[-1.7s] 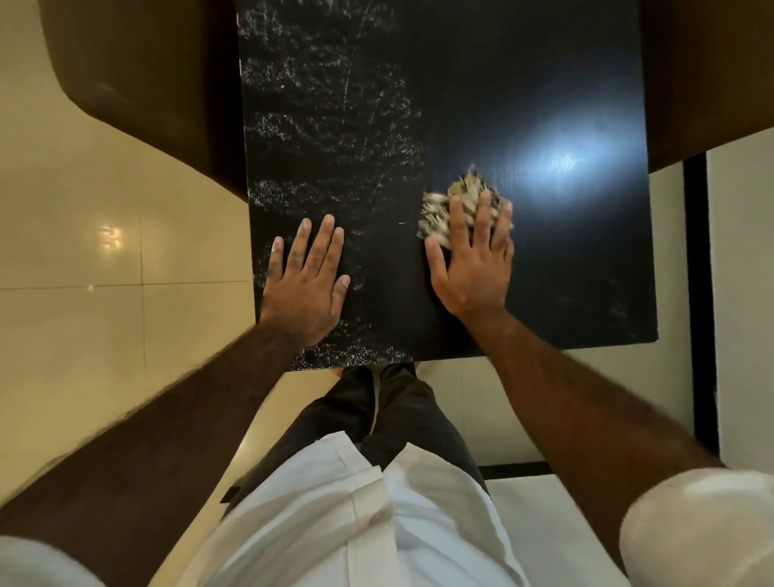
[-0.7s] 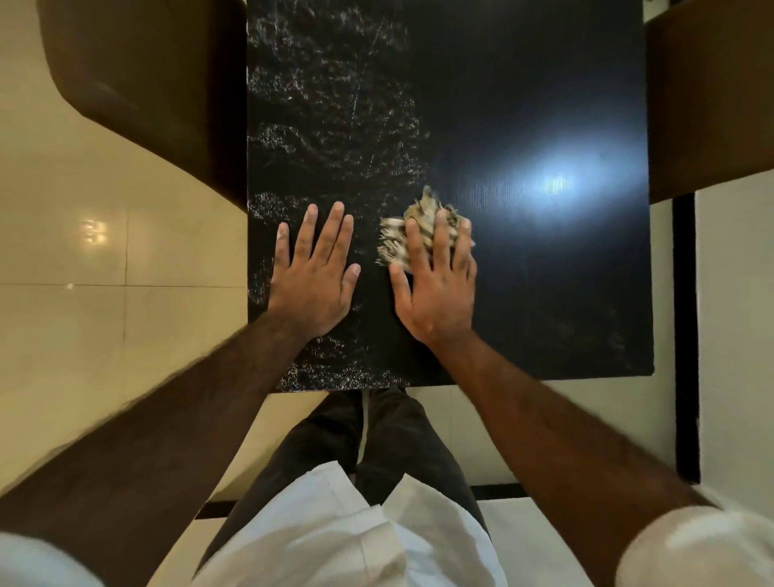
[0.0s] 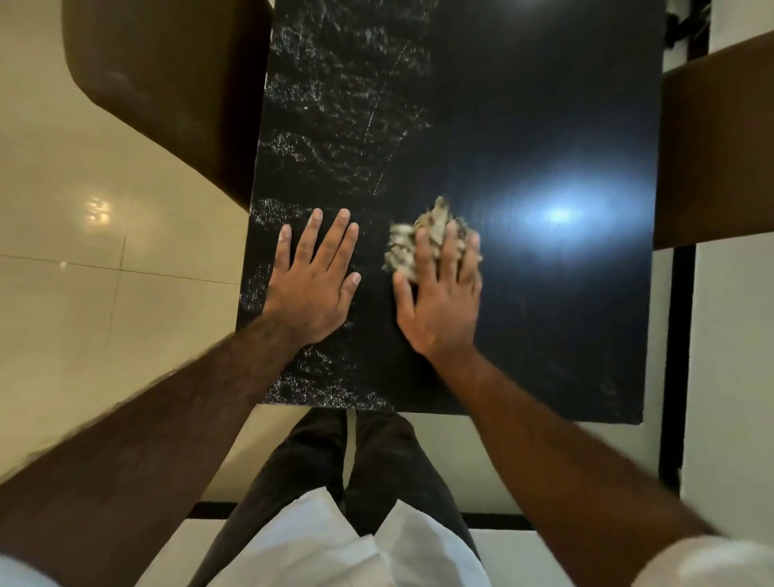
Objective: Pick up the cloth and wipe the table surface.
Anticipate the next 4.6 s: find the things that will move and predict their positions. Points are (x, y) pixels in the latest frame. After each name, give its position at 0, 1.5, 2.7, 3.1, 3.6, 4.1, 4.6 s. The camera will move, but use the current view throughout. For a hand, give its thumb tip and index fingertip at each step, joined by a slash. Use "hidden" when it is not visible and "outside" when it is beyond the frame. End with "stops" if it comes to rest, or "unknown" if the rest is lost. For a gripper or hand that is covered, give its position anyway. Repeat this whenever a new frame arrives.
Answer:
checkered fringed cloth: (432, 244) (349, 388) (269, 296) (346, 334) (298, 243) (328, 273) (441, 268)
left hand: (355, 271)/(346, 221) (401, 389)/(384, 341) (323, 279)/(283, 238) (396, 352)/(391, 301) (343, 272)/(348, 216) (289, 265)/(280, 209) (276, 254)/(262, 198)
right hand: (400, 271)/(431, 226) (423, 338)/(435, 292) (417, 338)/(431, 290) (437, 318)/(451, 278) (393, 299)/(431, 268) (298, 290)/(338, 247) (410, 262)/(459, 251)

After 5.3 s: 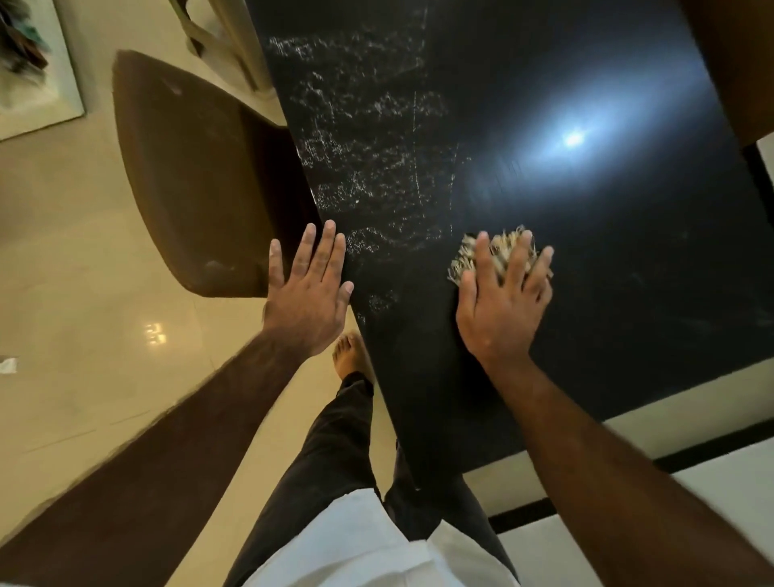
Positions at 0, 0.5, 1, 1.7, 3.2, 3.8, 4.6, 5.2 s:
checkered fringed cloth: (499, 263) (426, 320) (402, 234) (386, 184) (337, 184) (344, 169) (351, 140) (379, 75)
left hand: (349, 278)/(336, 232) (332, 269)/(332, 224) (326, 279)/(334, 227) (322, 277)/(328, 217) (367, 181)/(340, 142) (376, 170)/(353, 127) (385, 140)/(370, 99) (410, 79)/(402, 38)
right hand: (471, 272)/(492, 234) (400, 336)/(420, 293) (369, 246)/(389, 205) (358, 198)/(373, 160) (426, 167)/(453, 129) (407, 111)/(437, 67) (426, 102)/(458, 67) (432, 93)/(464, 53)

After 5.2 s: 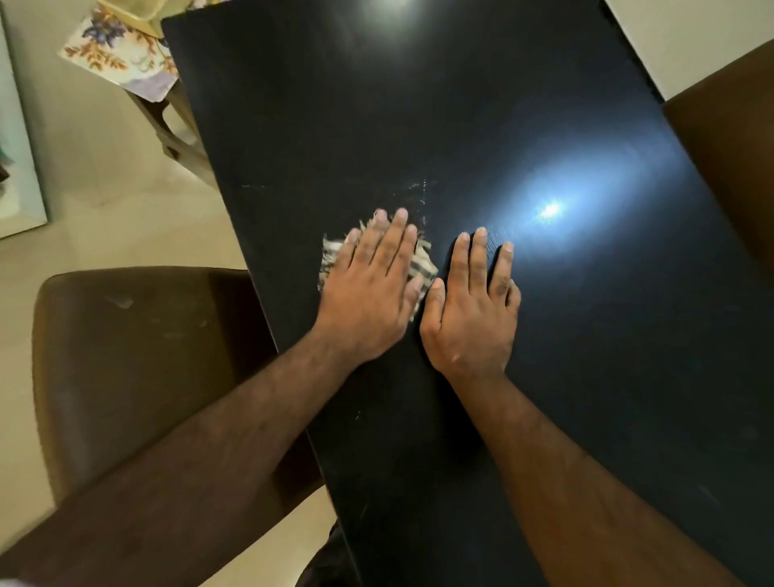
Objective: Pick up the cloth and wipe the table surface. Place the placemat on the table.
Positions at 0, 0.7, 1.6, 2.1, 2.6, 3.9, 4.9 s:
checkered fringed cloth: (377, 266) (423, 271) (383, 372) (367, 446) outside outside outside
left hand: (416, 274)/(403, 223) (461, 294)/(464, 245) (427, 388)/(422, 331) (410, 449)/(384, 389) outside outside outside
right hand: (442, 281)/(475, 236) (502, 272)/(523, 239) (449, 329)/(475, 280) (487, 511)/(502, 448) outside outside outside

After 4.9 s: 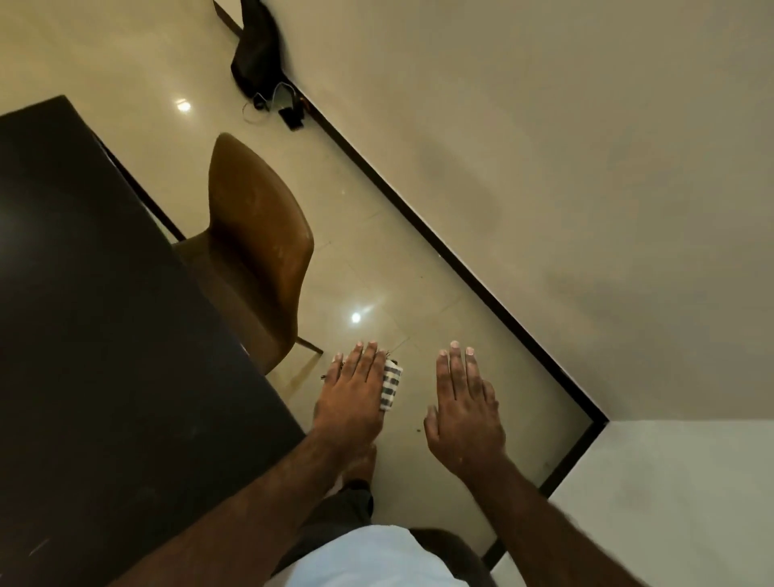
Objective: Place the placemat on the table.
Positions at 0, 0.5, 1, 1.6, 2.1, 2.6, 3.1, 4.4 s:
checkered fringed cloth: (373, 382) (461, 244) (506, 87) outside outside outside outside outside
left hand: (381, 397)/(378, 342) (411, 304)/(404, 263) (408, 179)/(383, 152) (296, 56)/(277, 44) outside outside outside outside
right hand: (431, 411)/(448, 355) (456, 315)/(466, 260) (463, 210)/(460, 158) (366, 94)/(357, 52) (271, 15)/outside outside outside outside

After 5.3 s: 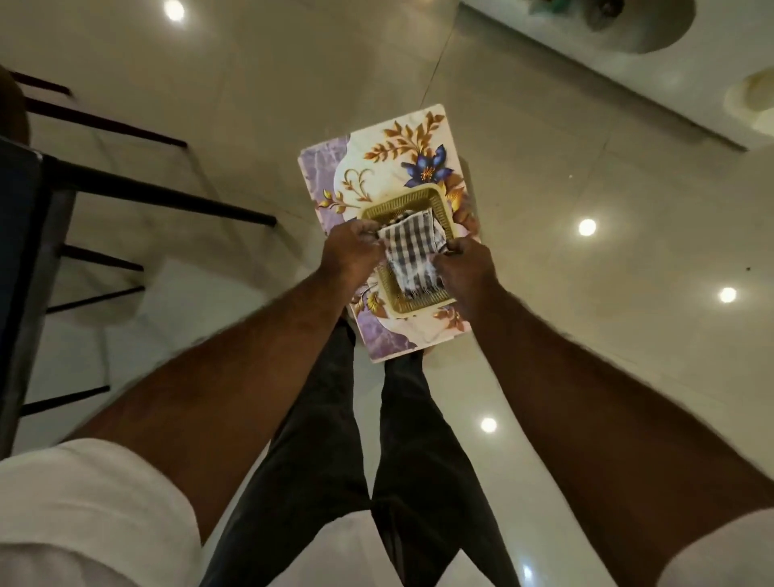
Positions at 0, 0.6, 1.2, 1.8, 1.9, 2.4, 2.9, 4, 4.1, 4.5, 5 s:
checkered fringed cloth: (414, 252) (375, 311) (375, 311) (375, 311) (375, 311) (375, 311) (375, 311) hidden hidden hidden hidden
yellow plastic basket: (411, 248) (412, 250) (385, 264) (355, 280) (347, 277) (376, 270) (412, 246) hidden hidden hidden hidden
floral placemat: (393, 228) (393, 228) (404, 227) (412, 239) (429, 242) (649, 268) (623, 287) outside outside outside outside
left hand: (379, 248)/(373, 234) (387, 260)/(377, 265) (342, 288)/(350, 295) (313, 313)/(320, 320) (305, 307)/(311, 313) (344, 287)/(337, 287) (389, 256)/(375, 260) outside outside outside outside
right hand: (434, 260)/(438, 252) (504, 281)/(510, 273) (472, 301)/(485, 288) (488, 303)/(487, 292) (503, 309)/(499, 296) (708, 396)/(714, 378) (681, 424)/(681, 407) (220, 375)/(181, 375) (80, 432)/(27, 453) outside outside

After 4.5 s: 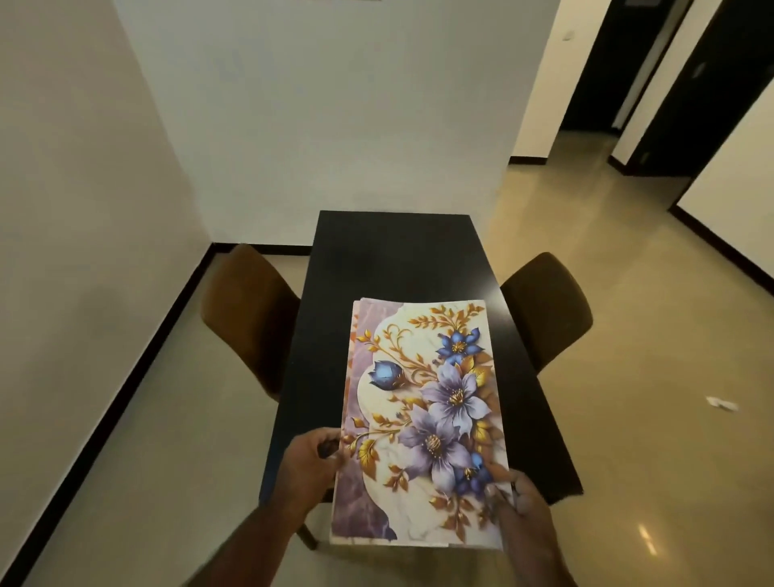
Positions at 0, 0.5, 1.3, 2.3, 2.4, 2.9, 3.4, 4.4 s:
floral placemat: (421, 411) (397, 354) (385, 352) (460, 307) stops
floral placemat: hidden hidden (329, 373) (377, 351) stops
left hand: (351, 449)/(351, 440) (349, 387)/(352, 382) (326, 386)/(322, 394) (425, 320)/(420, 323) (425, 321)/(420, 324) (430, 318)/(424, 321) (432, 318)/(425, 321) (369, 403)/(349, 419)
right hand: (488, 493)/(484, 484) (454, 386)/(451, 377) (442, 373)/(443, 367) (509, 332)/(514, 332) (509, 333)/(515, 333) (512, 333)/(518, 333) (512, 335)/(519, 334) (421, 390)/(445, 385)

